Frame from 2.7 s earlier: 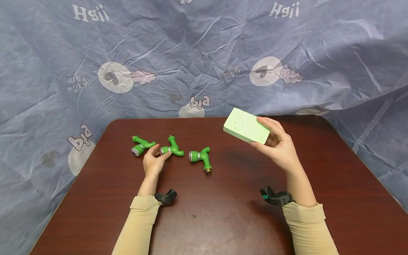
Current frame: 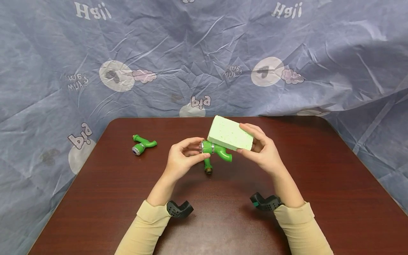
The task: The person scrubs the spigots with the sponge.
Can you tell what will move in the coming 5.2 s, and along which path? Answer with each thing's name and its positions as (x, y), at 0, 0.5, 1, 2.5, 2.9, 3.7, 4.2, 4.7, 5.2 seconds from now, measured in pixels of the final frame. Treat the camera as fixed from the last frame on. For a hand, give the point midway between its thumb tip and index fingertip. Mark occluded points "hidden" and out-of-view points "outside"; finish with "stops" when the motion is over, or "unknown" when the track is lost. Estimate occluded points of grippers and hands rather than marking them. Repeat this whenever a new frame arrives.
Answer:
light green sponge: (230, 134) (226, 139) (242, 125) (240, 134) (235, 135) (227, 135) (231, 137) (236, 126) (225, 138)
green spigot: (217, 147) (217, 146) (217, 145) (210, 143) (207, 146) (210, 152) (210, 152) (213, 150) (211, 153)
left hand: (211, 147) (209, 146) (209, 146) (206, 148) (211, 153) stops
right hand: (245, 138) (240, 144) (253, 132) (252, 138) (248, 139) (242, 140) (247, 142) (249, 133) (240, 142)

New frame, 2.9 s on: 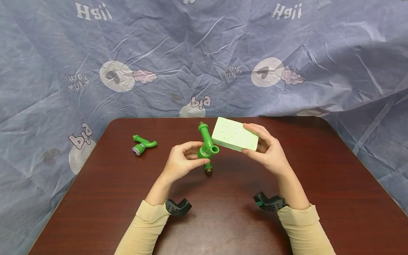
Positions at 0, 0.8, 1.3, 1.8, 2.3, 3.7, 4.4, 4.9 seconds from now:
light green sponge: (235, 135) (227, 135) (231, 137) (236, 126) (225, 138) (232, 132) (225, 138) (238, 127)
green spigot: (207, 146) (210, 152) (210, 152) (214, 151) (211, 153) (210, 145) (206, 151) (208, 149)
left hand: (212, 154) (215, 156) (214, 155) (216, 156) (214, 155) (205, 145) (206, 146) (208, 147)
right hand: (248, 139) (242, 140) (247, 142) (249, 133) (240, 142) (245, 136) (237, 142) (248, 134)

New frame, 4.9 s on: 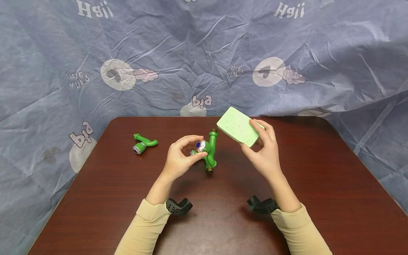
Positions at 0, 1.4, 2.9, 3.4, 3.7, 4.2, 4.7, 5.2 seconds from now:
light green sponge: (240, 127) (237, 127) (231, 140) (227, 140) (230, 135) (226, 140) (224, 139) (231, 133)
green spigot: (210, 149) (215, 151) (199, 141) (199, 139) (206, 143) (207, 151) (202, 147) (209, 146)
left hand: (210, 147) (212, 149) (192, 135) (193, 134) (203, 143) (212, 151) (208, 147) (207, 143)
right hand: (249, 134) (247, 134) (246, 144) (242, 144) (243, 141) (240, 143) (239, 144) (245, 139)

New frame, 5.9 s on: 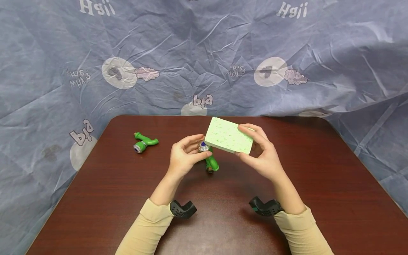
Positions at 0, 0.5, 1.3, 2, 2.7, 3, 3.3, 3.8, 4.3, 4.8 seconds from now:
light green sponge: (229, 136) (228, 138) (230, 135) (229, 141) (231, 138) (236, 132) stops
green spigot: (210, 156) (208, 155) (207, 153) (207, 152) (210, 150) (213, 149) (212, 144) (214, 149) (214, 143) (217, 146)
right hand: (243, 142) (240, 143) (243, 140) (242, 144) (245, 141) (250, 137) stops

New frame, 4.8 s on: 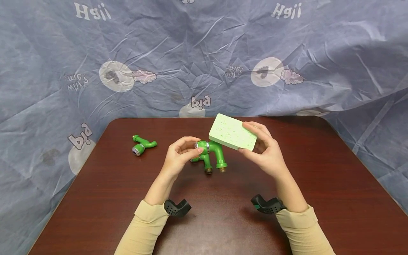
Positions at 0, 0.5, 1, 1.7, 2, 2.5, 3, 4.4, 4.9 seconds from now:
light green sponge: (233, 133) (225, 139) (230, 136) (231, 141) (226, 139) (232, 132) (236, 129) (227, 147) (222, 149)
green spigot: (214, 147) (218, 153) (215, 148) (213, 147) (216, 149) (215, 145) (214, 143) (201, 130) (195, 126)
left hand: (205, 146) (208, 147) (206, 146) (205, 145) (207, 147) (206, 146) (204, 144) (195, 138) (192, 137)
right hand: (247, 138) (239, 143) (243, 140) (244, 145) (240, 143) (246, 136) (249, 135) (241, 150) (236, 152)

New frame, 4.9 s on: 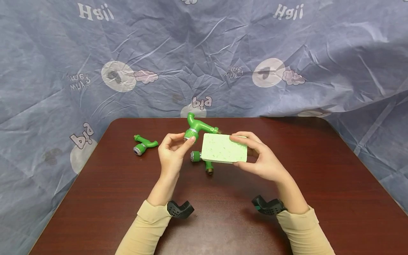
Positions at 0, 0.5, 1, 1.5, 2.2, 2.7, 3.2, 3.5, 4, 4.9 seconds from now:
light green sponge: (224, 149) (217, 147) (224, 144) (231, 138) stops
green spigot: (196, 126) (196, 127) (187, 127) (186, 140) (184, 152) stops
left hand: (194, 137) (195, 138) (182, 133) (177, 137) (177, 147) (178, 149) (174, 145) (161, 137) (138, 143) (144, 148)
right hand: (237, 152) (230, 151) (238, 148) (245, 144) stops

